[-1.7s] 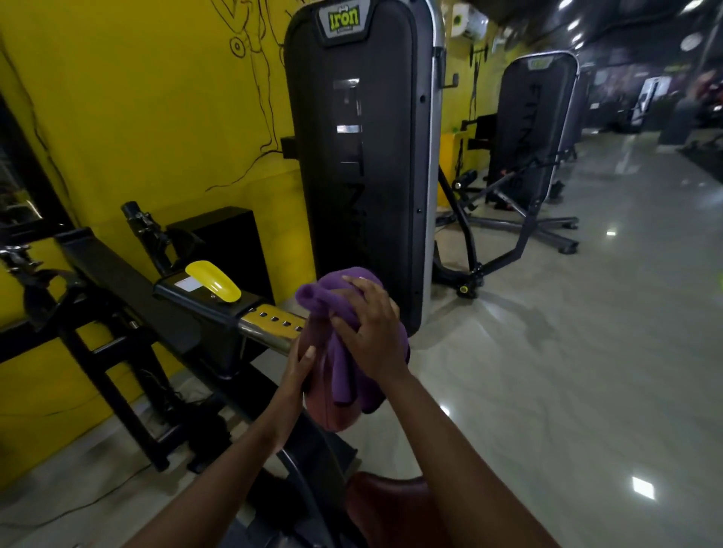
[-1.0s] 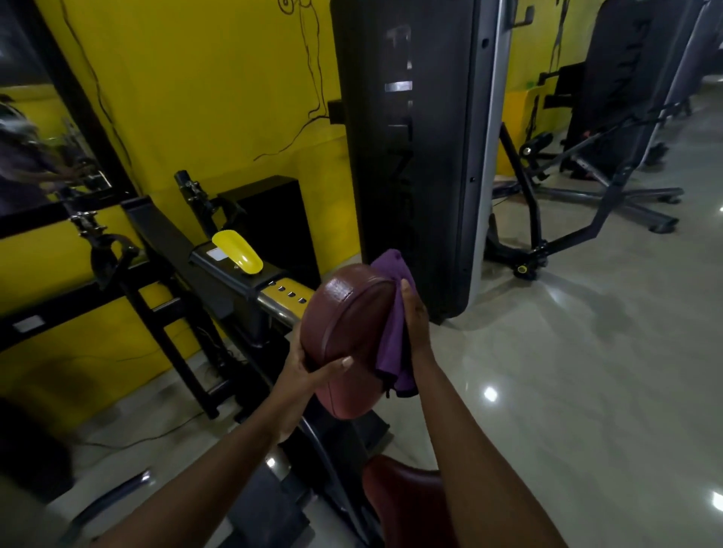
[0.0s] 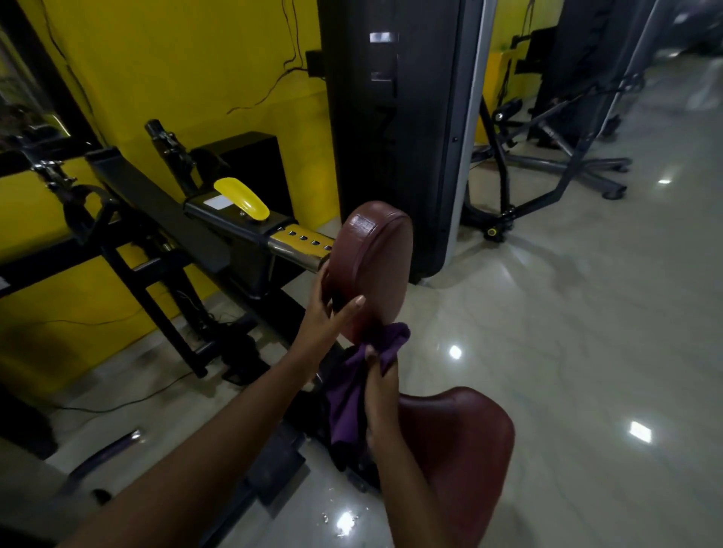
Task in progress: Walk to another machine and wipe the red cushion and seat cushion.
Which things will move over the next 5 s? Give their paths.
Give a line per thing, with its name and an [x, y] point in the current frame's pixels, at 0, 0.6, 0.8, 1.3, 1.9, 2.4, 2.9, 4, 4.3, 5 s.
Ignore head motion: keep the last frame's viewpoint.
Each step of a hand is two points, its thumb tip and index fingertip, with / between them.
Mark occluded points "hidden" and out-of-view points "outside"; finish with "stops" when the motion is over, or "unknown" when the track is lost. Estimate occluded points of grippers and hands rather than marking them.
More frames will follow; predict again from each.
purple towel: [356, 384] [378, 416] [387, 389] [375, 277] [368, 294] [378, 345] [365, 312] [363, 427] [430, 477] [446, 505]
left hand: [363, 305]/[333, 267] [359, 363]/[358, 352] [358, 348]/[348, 345] [361, 222]/[321, 233] [337, 253]/[333, 257] [326, 328]/[339, 317] [323, 272]/[325, 278] [337, 367]/[376, 360] [366, 442]/[381, 434] [376, 519]/[379, 519]
right hand: [365, 345]/[374, 339] [358, 362]/[338, 365] [380, 336]/[357, 325] [354, 212]/[346, 219] [360, 212]/[344, 215] [357, 210]/[340, 215] [353, 212]/[341, 220] [350, 392]/[364, 349] [411, 451]/[413, 409] [420, 540]/[398, 501]

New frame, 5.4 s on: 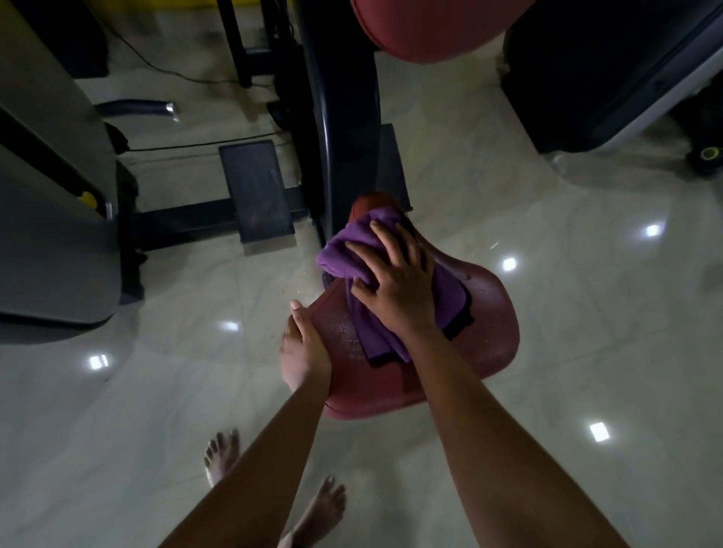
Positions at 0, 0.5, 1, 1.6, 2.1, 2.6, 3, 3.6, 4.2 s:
purple towel: [391, 285] [369, 292] [381, 256] [400, 255] [444, 283] [463, 282] [495, 324] [426, 381] [436, 357]
left hand: [290, 303]/[297, 308] [292, 310]/[299, 310] [316, 286]/[325, 315] [356, 269]/[347, 276] [376, 279]/[343, 271] [376, 279]/[344, 271] [377, 279]/[343, 278] [371, 280]/[339, 276] [346, 273]/[341, 270]
right hand: [358, 278]/[356, 244] [314, 300]/[321, 277] [333, 275]/[333, 256] [355, 256]/[360, 216] [411, 264]/[434, 239] [430, 244]/[448, 246] [488, 288]/[517, 282] [433, 347]/[483, 387] [416, 308]/[462, 297]

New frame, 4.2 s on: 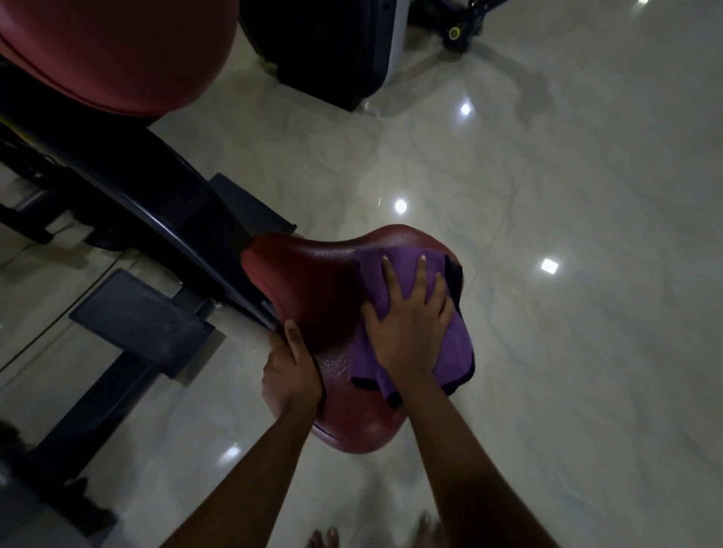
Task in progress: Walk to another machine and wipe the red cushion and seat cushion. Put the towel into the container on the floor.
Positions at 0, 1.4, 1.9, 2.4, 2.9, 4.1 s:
purple towel: [411, 322] outside outside outside outside outside
left hand: [286, 324]/[279, 325] [347, 445]/[353, 407] outside outside outside outside
right hand: [364, 300]/[389, 261] [545, 547]/[508, 419] outside outside outside outside

